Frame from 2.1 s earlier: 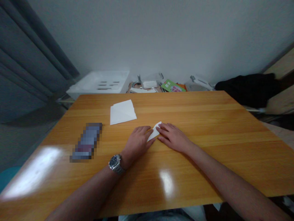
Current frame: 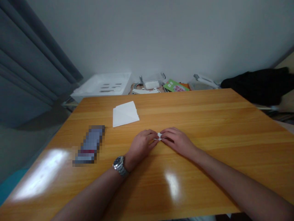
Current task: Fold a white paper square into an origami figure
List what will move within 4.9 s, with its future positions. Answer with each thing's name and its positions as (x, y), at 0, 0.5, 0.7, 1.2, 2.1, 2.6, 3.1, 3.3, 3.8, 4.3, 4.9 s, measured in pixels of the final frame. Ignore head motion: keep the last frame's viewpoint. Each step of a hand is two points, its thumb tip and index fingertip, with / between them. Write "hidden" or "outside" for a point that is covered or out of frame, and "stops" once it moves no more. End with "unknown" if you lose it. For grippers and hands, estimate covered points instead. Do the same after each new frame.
left hand: (159, 141)/(160, 139) (157, 137)/(158, 138) (157, 136)/(157, 135) (157, 136)/(158, 136) (157, 142)/(160, 138) (156, 142)/(160, 137) (152, 143)/(158, 137) (150, 143)/(156, 136) (154, 146)/(160, 136) (155, 144)/(160, 137) (157, 147)/(161, 136)
right hand: (162, 140)/(161, 139) (163, 136)/(161, 138) (162, 136)/(162, 137) (163, 139)/(160, 139) (166, 139)/(161, 137) (166, 142)/(162, 138) (167, 142)/(161, 138) (168, 142)/(161, 138) (168, 143)/(161, 138) (172, 143)/(165, 138) (169, 141)/(164, 139)

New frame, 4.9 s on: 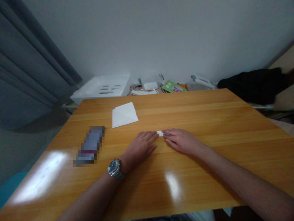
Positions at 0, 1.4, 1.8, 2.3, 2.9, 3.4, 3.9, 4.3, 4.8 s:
left hand: (156, 146)/(159, 136) (155, 141)/(159, 135) (156, 140)/(159, 137) (156, 140)/(159, 137) (156, 140)/(158, 138) stops
right hand: (167, 140)/(162, 138) (164, 136)/(163, 138) (163, 138)/(160, 136) stops

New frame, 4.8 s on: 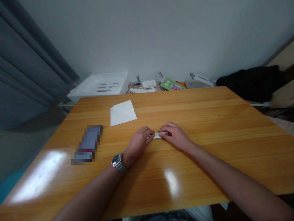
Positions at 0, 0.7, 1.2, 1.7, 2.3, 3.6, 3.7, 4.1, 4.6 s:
left hand: (155, 136)/(155, 137) (154, 136)/(155, 135) (155, 135)/(154, 137) (154, 136)/(155, 135) (156, 137)/(156, 137) (152, 133)/(154, 129) (155, 138)/(158, 133) (156, 139)/(158, 138) (153, 137)/(155, 136)
right hand: (160, 135)/(160, 135) (162, 134)/(162, 135) (163, 134)/(162, 136) (163, 133)/(163, 135) (160, 135)/(160, 137) (166, 131)/(164, 132) (165, 132)/(163, 133) (164, 133)/(161, 134) (163, 135)/(160, 134)

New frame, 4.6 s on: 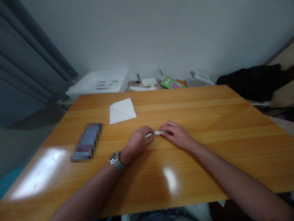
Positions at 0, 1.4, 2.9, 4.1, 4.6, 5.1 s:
left hand: (152, 136)/(154, 135) (155, 135)/(154, 135) (157, 142)/(160, 135) (160, 146)/(164, 133) stops
right hand: (162, 134)/(160, 133) (159, 134)/(159, 134) (162, 136)/(159, 133) (163, 134)/(159, 125) (163, 133)/(158, 124) (161, 127)/(158, 120)

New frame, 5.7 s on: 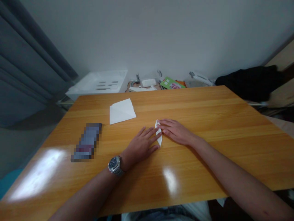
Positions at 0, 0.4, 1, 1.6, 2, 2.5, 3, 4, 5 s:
left hand: (159, 147)/(163, 134) (158, 152)/(162, 138) (156, 157)/(164, 142) (156, 152)/(161, 136) (155, 149)/(160, 136) (155, 143)/(159, 134) (154, 140)/(158, 130) (156, 137)/(158, 134) (154, 134)/(155, 133)
right hand: (163, 131)/(157, 126) (163, 130)/(157, 126) (163, 131)/(156, 126) (161, 134)/(157, 126) (161, 134)/(157, 126) (163, 134)/(157, 133) stops

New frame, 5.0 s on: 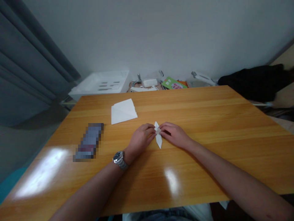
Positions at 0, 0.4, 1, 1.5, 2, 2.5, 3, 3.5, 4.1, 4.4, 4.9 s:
folded white origami paper: (158, 134) (157, 135) (158, 136) (157, 134) (156, 132) (157, 129) (157, 129) (157, 129) (154, 128) stops
left hand: (156, 134)/(157, 134) (154, 133)/(155, 133) (154, 133)/(155, 134) (154, 133)/(155, 131) (156, 134)/(158, 131) (157, 138)/(159, 131) (159, 140)/(160, 129) (159, 139)/(160, 129) (155, 138)/(158, 130) stops
right hand: (160, 133)/(159, 134) (159, 134)/(159, 133) (159, 132)/(159, 133) (159, 131)/(159, 128) (161, 132)/(157, 128) (162, 133)/(158, 127) (162, 133)/(158, 125) (162, 133)/(158, 125) (163, 135)/(158, 126) (162, 135)/(158, 126) (160, 135)/(156, 125)

